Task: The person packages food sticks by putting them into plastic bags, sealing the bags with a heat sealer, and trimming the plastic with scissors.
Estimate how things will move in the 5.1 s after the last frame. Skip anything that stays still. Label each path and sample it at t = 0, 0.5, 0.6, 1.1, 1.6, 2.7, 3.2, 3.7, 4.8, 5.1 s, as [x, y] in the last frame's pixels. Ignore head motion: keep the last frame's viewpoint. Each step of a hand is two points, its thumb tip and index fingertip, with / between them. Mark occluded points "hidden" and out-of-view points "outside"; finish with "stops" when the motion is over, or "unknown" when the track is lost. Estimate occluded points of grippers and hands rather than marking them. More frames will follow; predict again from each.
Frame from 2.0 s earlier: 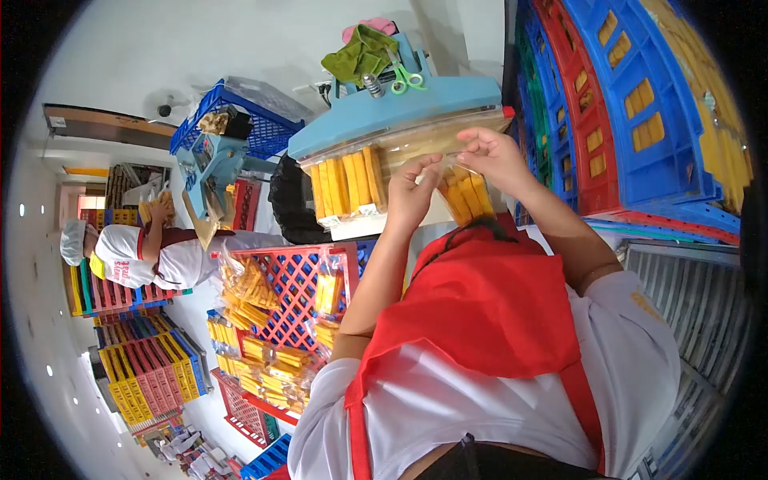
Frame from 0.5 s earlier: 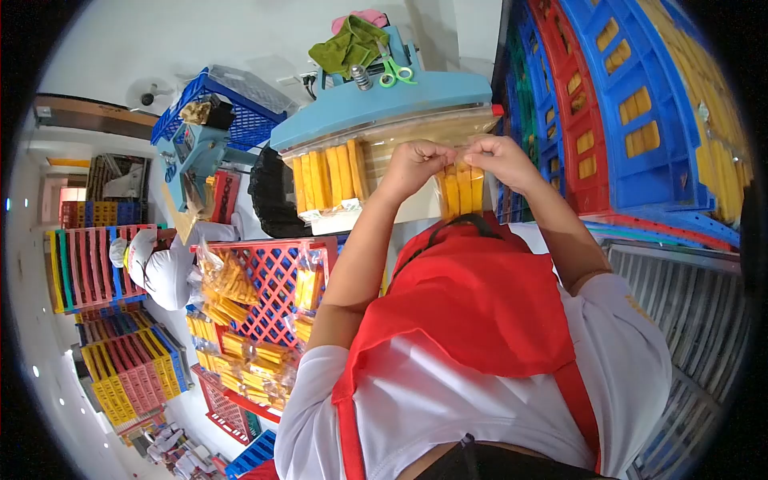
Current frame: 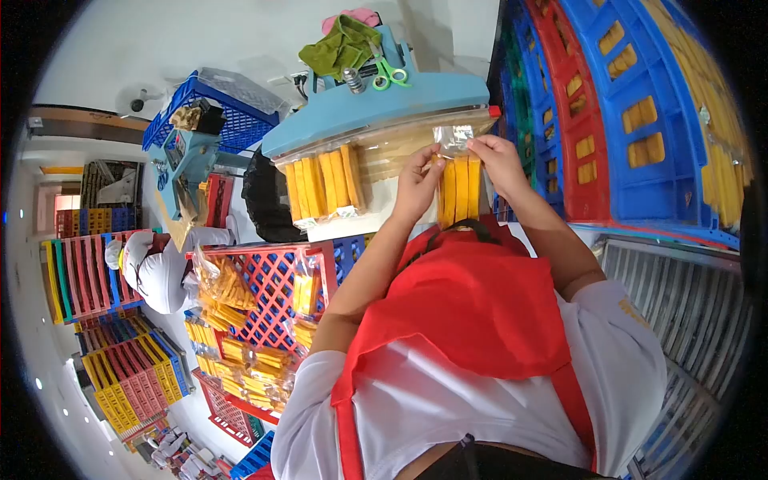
clear bag of yellow food sticks: [458, 188] [432, 160] [431, 161] [413, 161] [376, 169] stops
clear bag of yellow food sticks: [305, 292] [305, 292] [305, 292] [305, 292] [305, 292] [298, 296] [271, 299] [210, 264] [233, 281] [234, 264]
left hand: [442, 163]/[441, 150] [425, 132]/[414, 124] [421, 133]/[404, 125] [407, 197]/[402, 163] [372, 211]/[371, 184] [316, 271]/[299, 259] [248, 299]/[251, 293] [177, 304]/[176, 273] [209, 287]/[213, 231] [244, 259]/[201, 230]
right hand: [469, 143]/[465, 148] [441, 118]/[438, 122] [439, 129]/[437, 128] [421, 136]/[419, 132] [384, 141]/[391, 134] [388, 130]/[391, 129] [317, 195]/[316, 193] [229, 243]/[223, 264] [181, 256]/[188, 246] [170, 241]/[177, 234]

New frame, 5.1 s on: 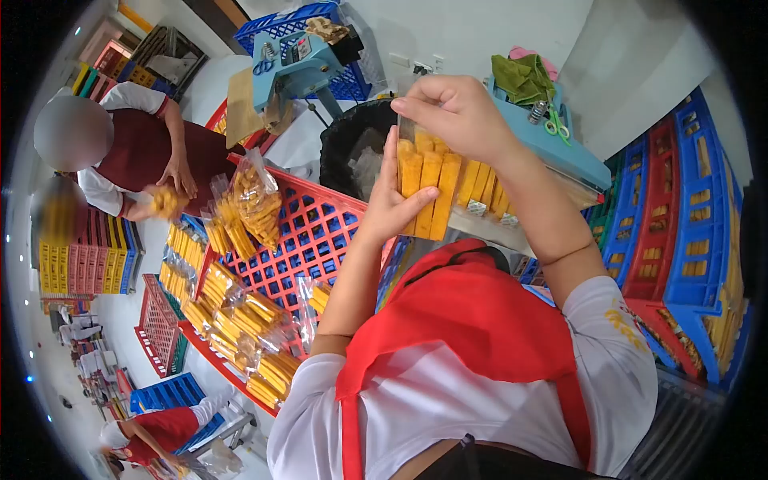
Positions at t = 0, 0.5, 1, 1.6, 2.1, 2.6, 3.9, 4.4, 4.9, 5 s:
clear bag of yellow food sticks: [427, 186] [489, 170] [594, 198] [594, 203] [600, 208] [593, 238] [594, 240] [587, 242] stops
left hand: [437, 188]/[392, 127] [466, 147]/[455, 119] [585, 198]/[590, 165] [588, 197]/[582, 171] [592, 195]/[593, 187] [590, 206]/[590, 206] [596, 205]/[596, 209] [589, 202]/[587, 202] [593, 211]/[595, 213] [598, 216]/[602, 216]
right hand: [404, 106]/[411, 107] [506, 157]/[482, 147] [592, 208]/[616, 194] [608, 200]/[611, 192] [612, 205]/[611, 200] [609, 218]/[605, 220] [611, 223]/[609, 221] [608, 217]/[613, 216] [605, 219]/[606, 219] [604, 219]/[605, 218]

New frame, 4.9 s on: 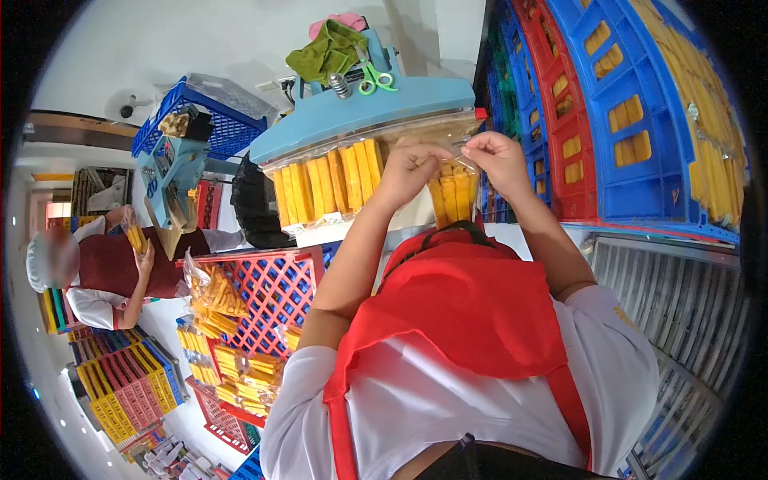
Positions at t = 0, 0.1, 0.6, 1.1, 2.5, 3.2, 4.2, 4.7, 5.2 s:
clear bag of yellow food sticks: [454, 193] [453, 194] [456, 195] [455, 191] [414, 165] [405, 165] [404, 157] stops
clear bag of yellow food sticks: [293, 337] [293, 337] [293, 337] [293, 337] [293, 337] [293, 337] [289, 341] [238, 332] [201, 281]
left hand: [438, 154]/[445, 152] [446, 157]/[454, 152] [455, 159]/[460, 149] [441, 157]/[445, 151] [404, 209]/[404, 179] [392, 206]/[396, 179] [301, 329]/[282, 344] [231, 350]/[242, 319] [177, 329]/[182, 298]
right hand: [466, 150]/[468, 149] [466, 150]/[467, 148] [465, 162]/[461, 163] [466, 152]/[463, 156] [414, 141]/[416, 136] [410, 144]/[415, 137] [271, 231]/[269, 223] [239, 276]/[242, 273] [214, 249]/[209, 258]

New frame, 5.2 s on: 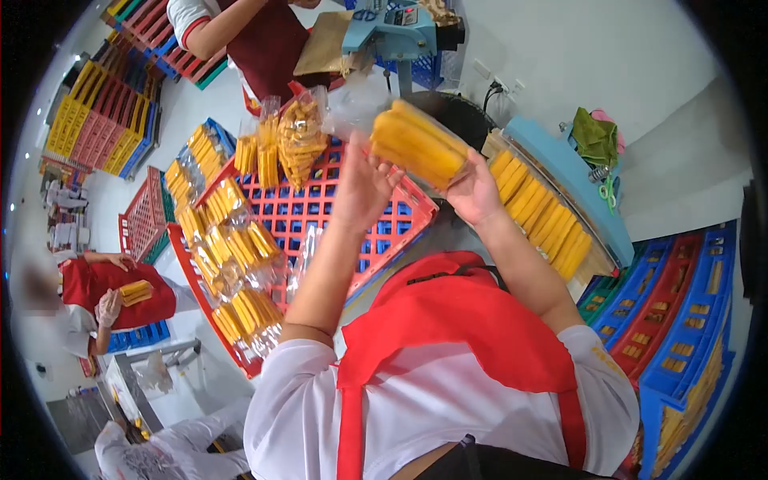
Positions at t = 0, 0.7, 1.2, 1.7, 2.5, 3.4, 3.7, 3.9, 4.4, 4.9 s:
clear bag of yellow food sticks: [418, 144] [479, 146] [580, 179] [678, 303] [653, 310] [628, 328] stops
left hand: [343, 141]/[381, 127] [444, 132]/[420, 91] [514, 138]/[530, 130] [641, 286]/[662, 261] [622, 288]/[624, 280] [613, 295]/[614, 296] [613, 285]/[612, 287] [614, 288]/[614, 289] stops
right hand: [474, 149]/[444, 141] [483, 173]/[484, 136] [562, 197]/[572, 166] [639, 296]/[658, 286] [632, 306]/[637, 298] [614, 315]/[613, 315] [615, 310]/[617, 308] [617, 309]/[621, 310] stops

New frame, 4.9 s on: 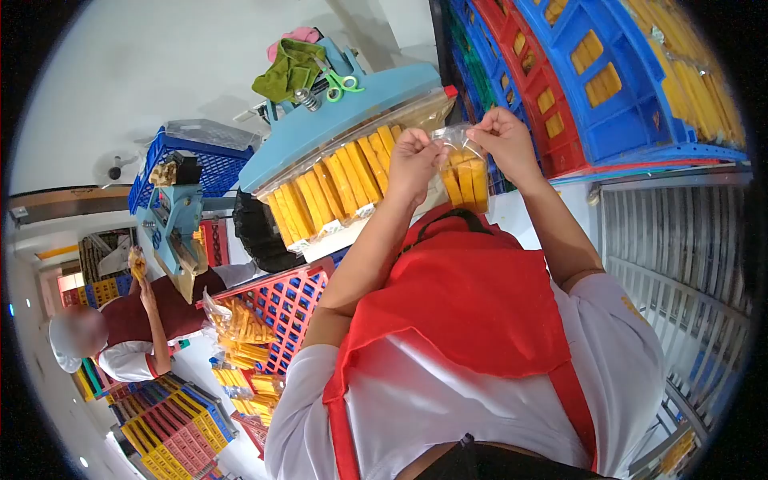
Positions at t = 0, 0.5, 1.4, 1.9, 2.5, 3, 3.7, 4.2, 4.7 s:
clear bag of yellow food sticks: [464, 179] [467, 181] [470, 173] [474, 170] [462, 140] [361, 49] [360, 57] [371, 73] [364, 63]
left hand: [438, 144]/[432, 141] [451, 153]/[460, 145] [458, 141]/[464, 134] [454, 139]/[457, 135] [447, 132]/[430, 82] [337, 53]/[315, 34] [325, 38]/[323, 38] [326, 37]/[330, 37] [329, 27]/[329, 28]
right hand: [473, 134]/[479, 130] [474, 134]/[475, 131] [474, 137]/[472, 141] [482, 128]/[479, 132] [493, 95]/[472, 86] [372, 54]/[382, 10] [367, 26]/[367, 24] stops

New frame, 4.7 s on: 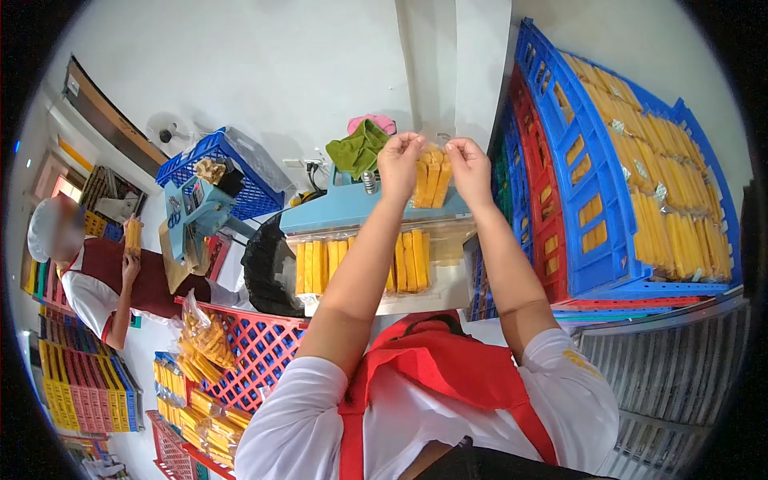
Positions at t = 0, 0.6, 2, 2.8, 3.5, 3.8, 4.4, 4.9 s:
clear bag of yellow food sticks: [432, 176] [431, 178] [440, 171] [440, 170] [438, 172] [439, 173] [475, 267] [470, 262]
left hand: [420, 137]/[419, 137] [427, 143]/[427, 143] [436, 144]/[441, 140] [433, 144]/[438, 136] [435, 144]/[440, 140] [429, 148]/[433, 145] [470, 227]/[474, 229] [459, 226]/[461, 224]
right hand: [448, 146]/[447, 146] [449, 146]/[449, 145] [453, 136]/[459, 123] [453, 133]/[461, 123] [448, 146]/[447, 144] [454, 144]/[451, 147] [489, 228]/[487, 230] [473, 222]/[472, 225]

